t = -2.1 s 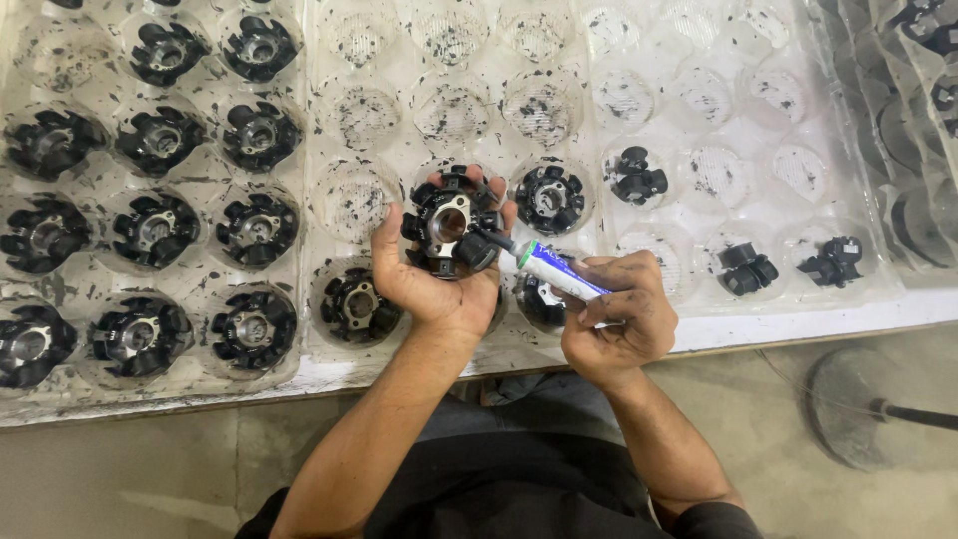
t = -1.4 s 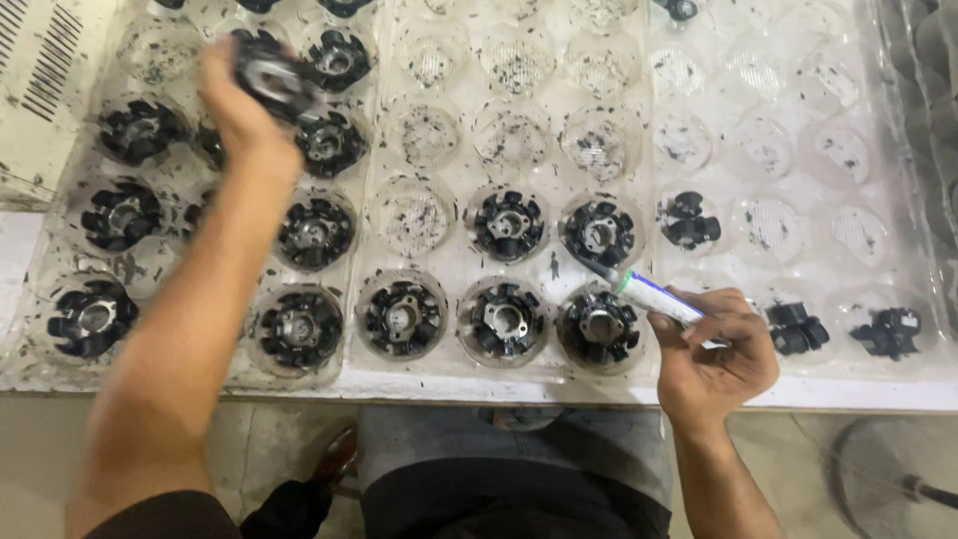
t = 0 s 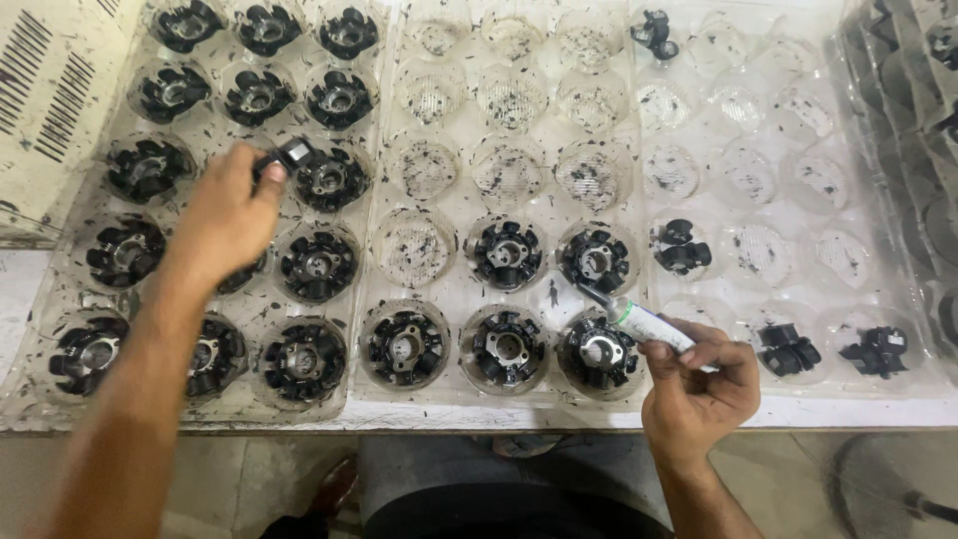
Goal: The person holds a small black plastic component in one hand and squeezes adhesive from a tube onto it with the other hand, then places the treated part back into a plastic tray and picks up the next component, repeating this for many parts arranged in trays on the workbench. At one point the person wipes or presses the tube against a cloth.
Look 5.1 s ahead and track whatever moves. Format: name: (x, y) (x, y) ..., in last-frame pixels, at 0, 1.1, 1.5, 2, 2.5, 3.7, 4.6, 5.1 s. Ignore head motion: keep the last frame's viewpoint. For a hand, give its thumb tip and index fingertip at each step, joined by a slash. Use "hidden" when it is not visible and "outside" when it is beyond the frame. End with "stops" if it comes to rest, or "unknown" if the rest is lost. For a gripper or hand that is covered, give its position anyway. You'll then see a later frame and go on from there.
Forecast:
adhesive tube: (653, 328) (627, 402) (617, 405) (618, 405) (620, 405) (661, 370) (678, 325) (682, 310)
black stator core: (281, 160) (548, 380) (539, 364) (545, 353) (516, 326) (509, 281) (260, 165) (260, 165)
black stator core: (257, 96) (257, 96) (257, 96) (257, 96) (257, 96) (257, 96) (261, 90) (361, 79)
left hand: (282, 164)/(264, 166) (492, 339)/(534, 298) (498, 330)/(538, 296) (495, 320)/(537, 295) (439, 304)/(484, 260) (439, 252)/(490, 235) (254, 96)/(243, 103) (356, 64)/(351, 77)
right hand: (657, 341)/(693, 357) (623, 405)/(659, 444) (624, 406)/(648, 446) (622, 412)/(646, 453) (625, 413)/(657, 448) (650, 373)/(698, 411) (675, 335)/(714, 359) (687, 328)/(727, 341)

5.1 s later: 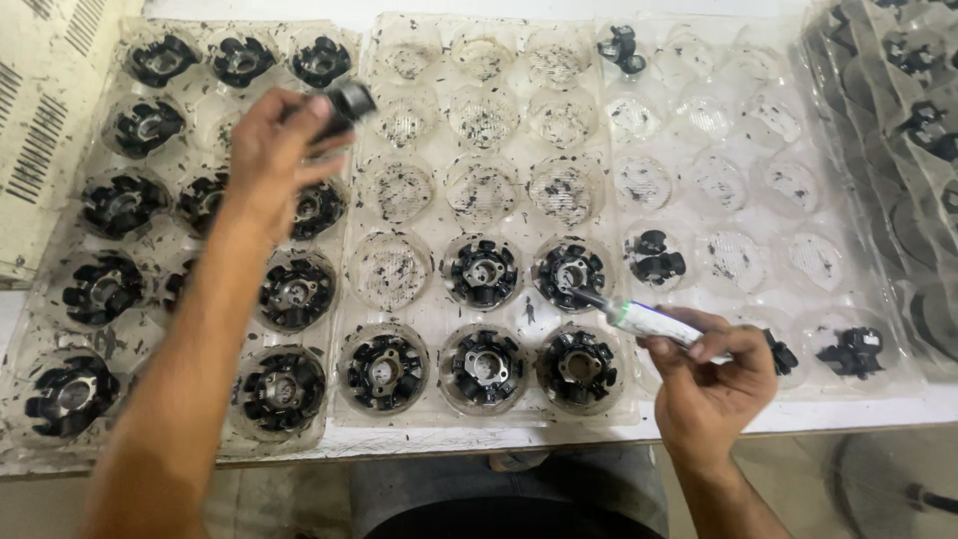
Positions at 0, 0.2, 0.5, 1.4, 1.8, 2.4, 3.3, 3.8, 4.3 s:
adhesive tube: (656, 323) (639, 323) (605, 328) (607, 353) (606, 352) (614, 341) (612, 345) (644, 321) (623, 322)
black stator core: (329, 114) (398, 180) (501, 273) (537, 321) (530, 313) (504, 293) (513, 296) (211, 92) (231, 124)
left hand: (325, 100)/(321, 110) (358, 207)/(359, 149) (434, 230)/(481, 190) (503, 284)/(534, 244) (488, 279)/(525, 246) (432, 265)/(476, 223) (437, 253)/(493, 234) (152, 50)/(170, 57) (299, 153)/(282, 165)
right hand: (662, 341)/(701, 352) (642, 341)/(683, 351) (604, 343)/(639, 365) (615, 366)/(640, 396) (617, 368)/(638, 395) (616, 347)/(648, 383) (620, 351)/(651, 385) (643, 333)/(678, 353) (621, 332)/(653, 349)

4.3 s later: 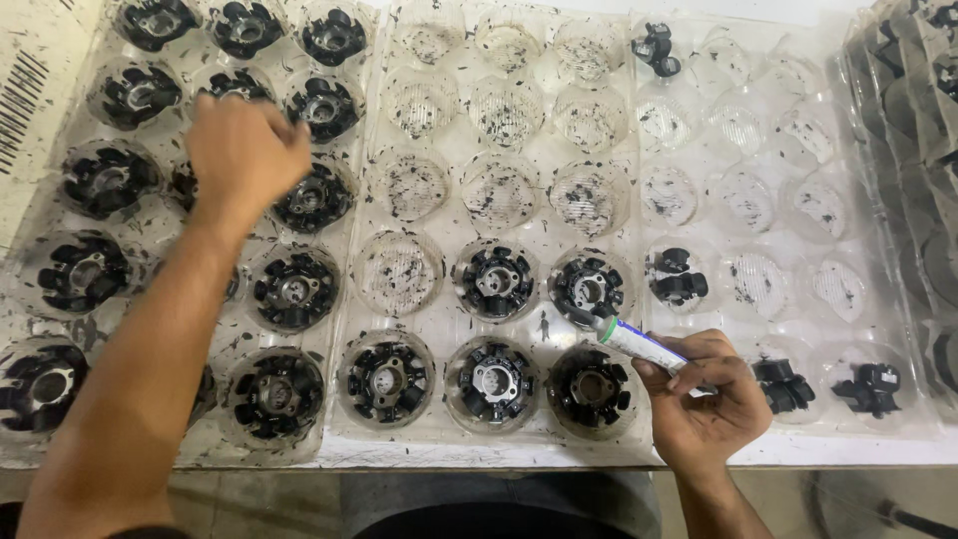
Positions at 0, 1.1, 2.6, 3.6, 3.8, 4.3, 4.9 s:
adhesive tube: (645, 347) (614, 381) (619, 399) (616, 384) (660, 392) (628, 378) (640, 376)
black stator core: (314, 198) (454, 282) (506, 338) (485, 322) (300, 201) (320, 223) (320, 223)
black stator core: (320, 108) (320, 108) (320, 108) (320, 108) (320, 108) (320, 108) (353, 107)
left hand: (305, 135)/(286, 146) (413, 299)/(440, 199) (429, 309)/(477, 255) (406, 269)/(462, 249) (224, 153)/(277, 140) (305, 135)/(305, 125) (357, 78)/(341, 102)
right hand: (641, 357)/(677, 380) (605, 389)/(648, 421) (622, 408)/(651, 453) (619, 398)/(651, 431) (652, 394)/(694, 432) (627, 384)/(660, 413) (637, 387)/(672, 406)

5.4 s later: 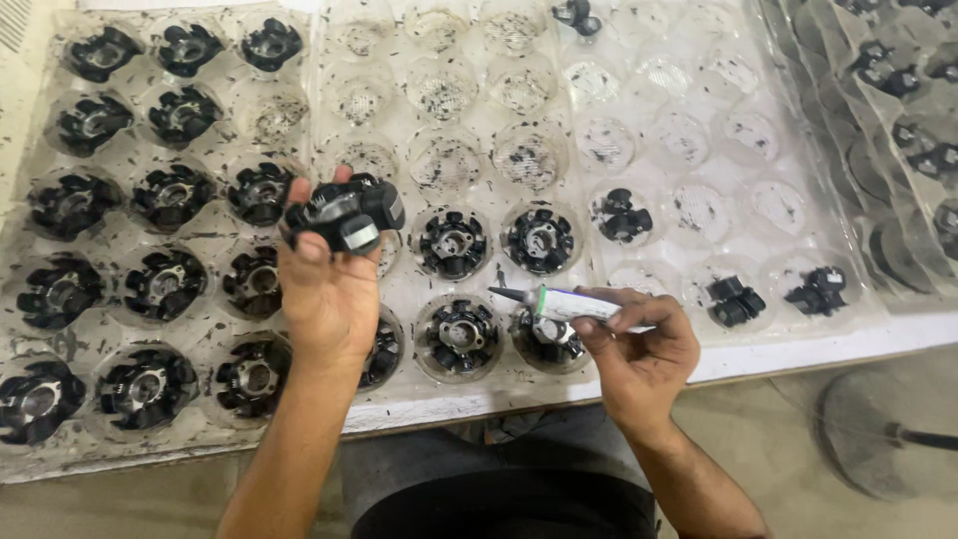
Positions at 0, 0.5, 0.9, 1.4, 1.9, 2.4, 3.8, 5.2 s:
adhesive tube: (578, 307) (574, 339) (564, 349) (567, 349) (563, 348) (565, 346) (553, 340) (579, 296)
black stator core: (344, 213) (433, 277) (459, 295) (461, 290) (448, 283) (449, 287) (260, 95) (263, 105)
black stator core: (269, 45) (269, 45) (269, 45) (269, 45) (269, 45) (269, 45) (269, 45) (391, 183)
left hand: (307, 244)/(302, 178) (380, 257)/(427, 210) (437, 298)/(472, 259) (445, 283)/(477, 251) (400, 268)/(442, 227) (395, 278)/(435, 240) (211, 62)/(224, 55) (311, 150)/(400, 121)
right hand: (584, 324)/(621, 324) (573, 346)/(608, 365) (567, 355)/(600, 386) (575, 357)/(601, 389) (575, 359)/(599, 384) (567, 350)/(594, 377) (564, 346)/(589, 361) (570, 307)/(609, 327)

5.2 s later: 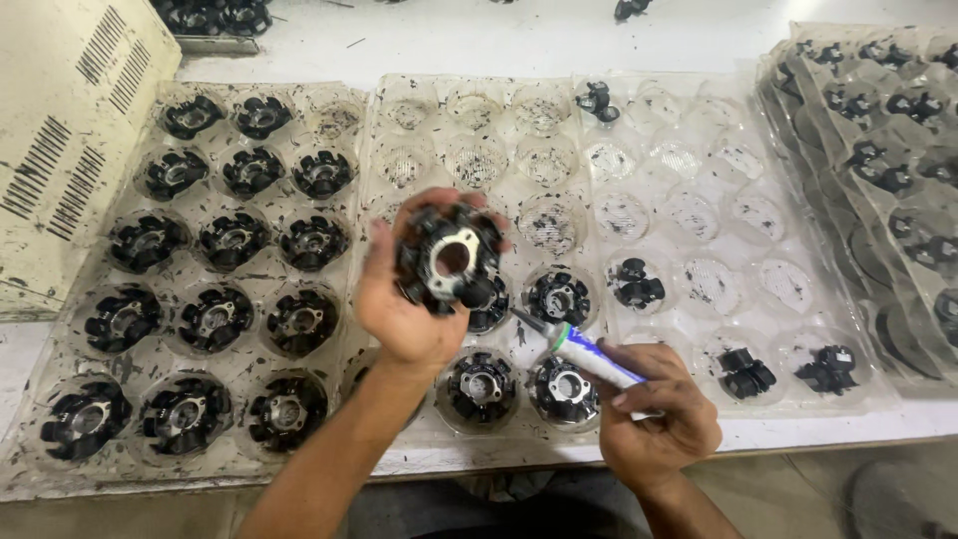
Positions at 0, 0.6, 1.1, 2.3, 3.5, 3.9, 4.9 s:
adhesive tube: (597, 361) (609, 395) (613, 397) (604, 390) (638, 386) (642, 437) (652, 462)
black stator core: (449, 258) (528, 327) (524, 327) (501, 323) (412, 217) (315, 92) (331, 121)
left hand: (379, 222)/(453, 202) (493, 320)/(536, 287) (489, 308)/(532, 280) (433, 301)/(487, 277) (362, 191)/(396, 191) (269, 59)/(275, 60) (297, 94)/(254, 95)
right hand: (588, 370)/(625, 392) (604, 393)/(638, 435) (611, 395)/(642, 439) (607, 394)/(638, 431) (626, 387)/(668, 415) (631, 437)/(670, 466) (628, 452)/(644, 455)

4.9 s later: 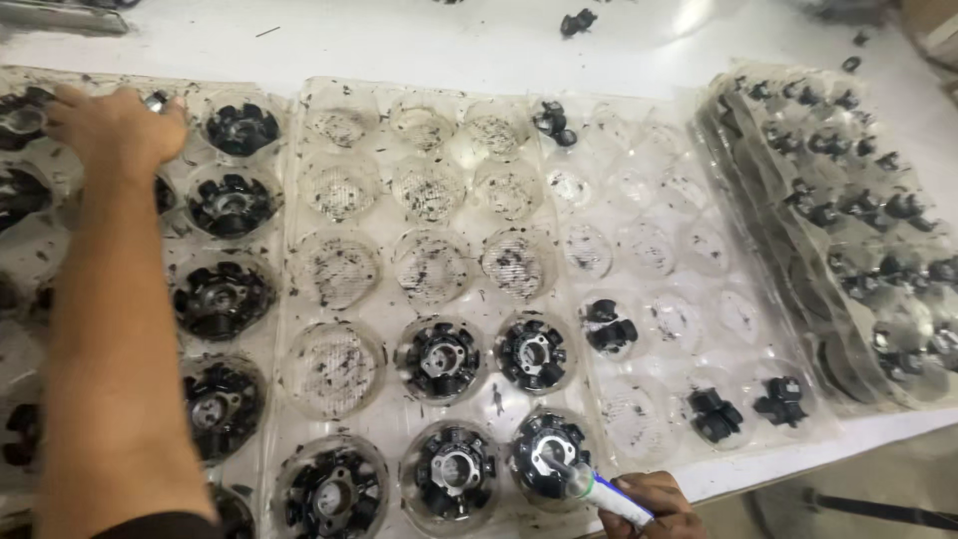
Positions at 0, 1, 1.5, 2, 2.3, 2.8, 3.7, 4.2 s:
adhesive tube: (618, 503) (607, 508) (622, 527) (615, 519) (610, 512) (611, 507) (635, 503) (635, 464)
black stator core: (148, 108) (528, 503) (548, 510) (526, 480) (511, 473) (492, 450) (467, 444) (239, 244)
left hand: (186, 91)/(121, 87) (479, 499)/(497, 405) (539, 515)/(550, 434) (513, 479)/(529, 413) (458, 459)/(489, 390) (428, 422)/(470, 388) (398, 418)/(454, 384) (184, 201)/(221, 200)
right hand: (593, 492)/(611, 497) (604, 507)/outside (624, 516)/outside (615, 508)/outside (612, 504)/outside (614, 500)/outside (623, 500)/outside (630, 464)/(677, 494)

